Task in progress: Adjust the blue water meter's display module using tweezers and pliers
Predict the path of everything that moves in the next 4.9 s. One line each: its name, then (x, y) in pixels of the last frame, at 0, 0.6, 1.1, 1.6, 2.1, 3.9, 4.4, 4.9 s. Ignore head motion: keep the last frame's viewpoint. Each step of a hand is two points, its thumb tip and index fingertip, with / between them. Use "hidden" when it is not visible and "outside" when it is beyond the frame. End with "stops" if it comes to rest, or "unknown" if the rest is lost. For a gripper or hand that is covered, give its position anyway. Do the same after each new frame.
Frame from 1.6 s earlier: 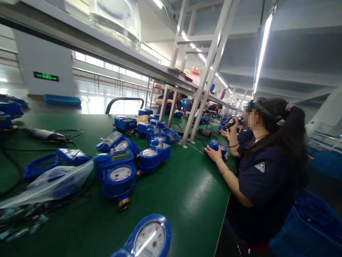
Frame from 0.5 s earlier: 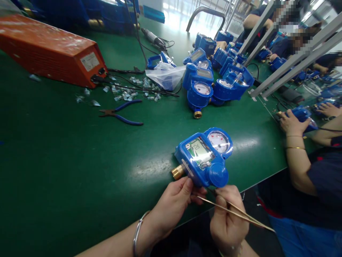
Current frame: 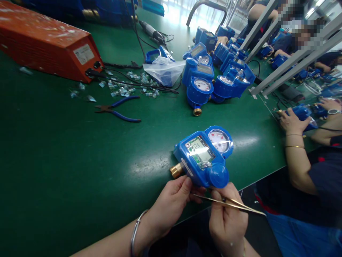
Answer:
blue water meter: (204, 156) (205, 156) (204, 154) (203, 154) (203, 154) (169, 181) (180, 175) (173, 180)
metal tweezers: (231, 204) (228, 193) (225, 185) (236, 199) (235, 197) (233, 212) outside (238, 228)
right hand: (215, 197)/(209, 195) (217, 188)/(210, 192) (215, 183)/(211, 188) (222, 192)/(216, 190) (221, 191)/(217, 189) (228, 206)/(219, 210) outside (201, 217)/(191, 221)

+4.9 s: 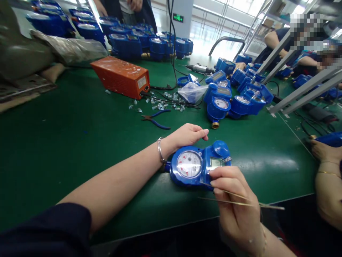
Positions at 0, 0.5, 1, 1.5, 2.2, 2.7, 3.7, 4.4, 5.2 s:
blue water meter: (200, 166) (196, 166) (201, 174) (197, 166) (197, 165) (199, 165) stops
metal tweezers: (246, 202) (230, 188) (225, 193) (220, 168) (215, 169) (217, 167) (219, 164) (259, 213) (248, 209)
left hand: (211, 131)/(207, 141) (171, 177)/(168, 196) (201, 200)/(203, 193) (193, 186)/(203, 192) (197, 186)/(203, 189) (200, 186)/(207, 194) (199, 190)/(208, 193) (217, 194)/(221, 200) (221, 192)/(222, 199)
right hand: (219, 195)/(212, 191) (211, 185)/(203, 186) (208, 190)/(199, 195) (209, 176)/(202, 180) (205, 176)/(199, 181) (206, 176)/(199, 178) (206, 174)/(201, 177) (241, 204)/(235, 199) (231, 197)/(227, 196)

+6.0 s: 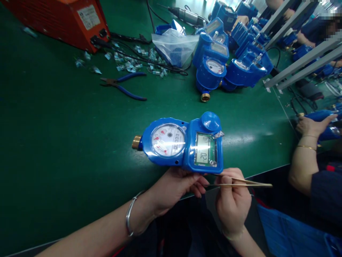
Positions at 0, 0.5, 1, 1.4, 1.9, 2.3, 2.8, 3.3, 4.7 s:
blue water meter: (183, 144) (182, 145) (183, 143) (182, 144) (184, 143) (183, 143) (181, 144) (185, 137) (182, 144)
metal tweezers: (242, 183) (235, 176) (244, 190) (237, 183) (245, 202) (242, 196) (232, 179) (249, 193) (230, 175)
right hand: (224, 176)/(217, 176) (224, 174)/(217, 179) (226, 183)/(219, 179) (224, 178)/(216, 177) (226, 189)/(220, 182) (223, 185)/(218, 179) (221, 178)/(213, 176) (229, 184)/(223, 178) (220, 174)/(213, 178)

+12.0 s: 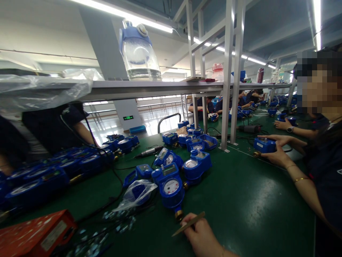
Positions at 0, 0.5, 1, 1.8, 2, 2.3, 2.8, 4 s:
metal tweezers: (189, 223) (189, 224) (191, 231) (199, 246) (200, 247) (204, 251) (203, 249) (206, 241)
right hand: (183, 224)/(181, 228) (183, 224)/(180, 229) (190, 226)/(188, 229) (198, 227)/(198, 226) (199, 229)/(198, 226) (202, 232)/(201, 227) (201, 230)/(200, 228) (205, 226)/(205, 224)

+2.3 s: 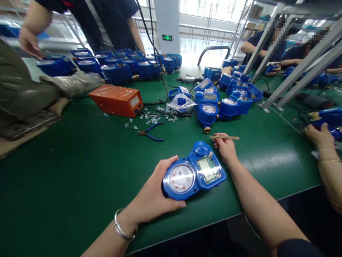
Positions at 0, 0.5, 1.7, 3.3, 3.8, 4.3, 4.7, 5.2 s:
blue water meter: (193, 174) (197, 180) (189, 163) hidden hidden (233, 136) stops
metal tweezers: (224, 137) (224, 136) (227, 135) hidden hidden (187, 150) (186, 157) hidden
blue water meter: hidden hidden hidden hidden outside (20, 234) (153, 168) (163, 164)
left hand: (185, 204)/(176, 158) (185, 204)/(172, 173) (183, 202)/(169, 166) unknown

